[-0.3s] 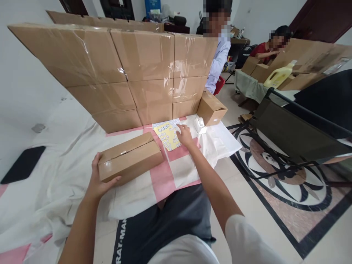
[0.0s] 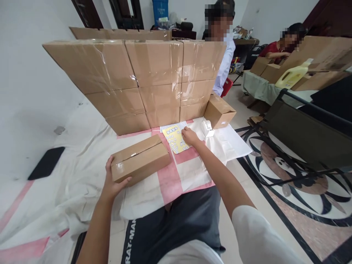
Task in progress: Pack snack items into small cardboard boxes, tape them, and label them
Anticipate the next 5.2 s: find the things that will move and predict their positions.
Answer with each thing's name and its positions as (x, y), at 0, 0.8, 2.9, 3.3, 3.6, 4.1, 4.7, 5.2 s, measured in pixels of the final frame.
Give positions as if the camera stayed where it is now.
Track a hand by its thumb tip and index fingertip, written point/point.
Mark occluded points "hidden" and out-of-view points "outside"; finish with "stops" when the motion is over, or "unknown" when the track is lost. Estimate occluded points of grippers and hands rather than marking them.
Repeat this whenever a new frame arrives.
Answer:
small taped cardboard box: (141, 160) (137, 161) (152, 166) (242, 160) (237, 136) (220, 113) (223, 114) (223, 114)
right hand: (184, 135)/(182, 134) (185, 137)/(183, 138) (177, 185)/(184, 154) (258, 178)/(261, 168) (231, 147)/(263, 144) (215, 125)/(233, 119) (126, 145)/(128, 143) (94, 131)/(95, 123)

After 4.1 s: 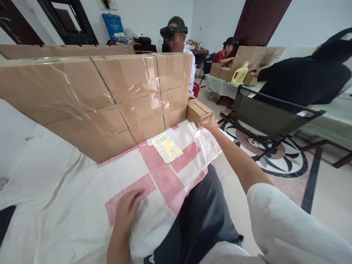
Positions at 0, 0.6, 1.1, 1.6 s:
left hand: (141, 197)/(142, 191) (125, 183)/(125, 184) (67, 173)/(78, 174) (56, 177)/(70, 176)
right hand: (199, 125)/(212, 116) (113, 171)/(115, 168) (61, 168)/(60, 158) (82, 149)/(83, 133)

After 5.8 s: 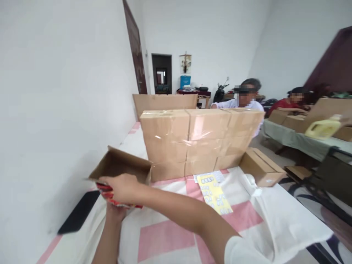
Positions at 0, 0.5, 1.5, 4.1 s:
small cardboard box with flaps: (124, 172) (161, 214) (199, 234) (196, 230)
red snack packet: (110, 196) (158, 249) outside hidden
left hand: (113, 187)/(118, 185) (149, 247)/(155, 233) outside (170, 234)/(172, 221)
right hand: (106, 197)/(98, 182) (158, 248)/(151, 234) (202, 257)/(194, 257) (221, 218)/(211, 206)

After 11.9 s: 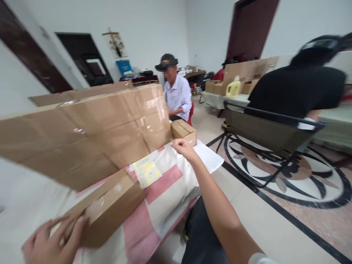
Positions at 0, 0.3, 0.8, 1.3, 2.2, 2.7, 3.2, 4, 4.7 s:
small cardboard box with flaps: hidden (101, 209) (84, 230) (98, 212) (99, 213) (105, 208) (105, 207) (101, 207) (100, 208)
strip of clear tape: (172, 144) (142, 155) (98, 189) (90, 202) (94, 202) (100, 197) (100, 196) (102, 194) (102, 194)
right hand: (171, 144)/(182, 149) (140, 157)/(162, 162) (96, 193)/(123, 189) (110, 192)/(109, 185) (111, 192)/(112, 186) stops

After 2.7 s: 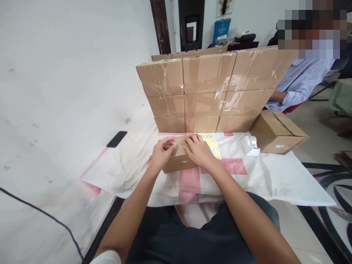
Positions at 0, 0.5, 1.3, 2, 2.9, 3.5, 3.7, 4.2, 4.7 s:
left hand: (174, 146)/(176, 139) (174, 149)/(173, 138) (175, 145)/(174, 132) (178, 144)/(180, 141) (176, 141)/(178, 137) (174, 138)/(172, 140) (174, 138)/(171, 139) (179, 131)/(176, 135) (178, 127)/(177, 129)

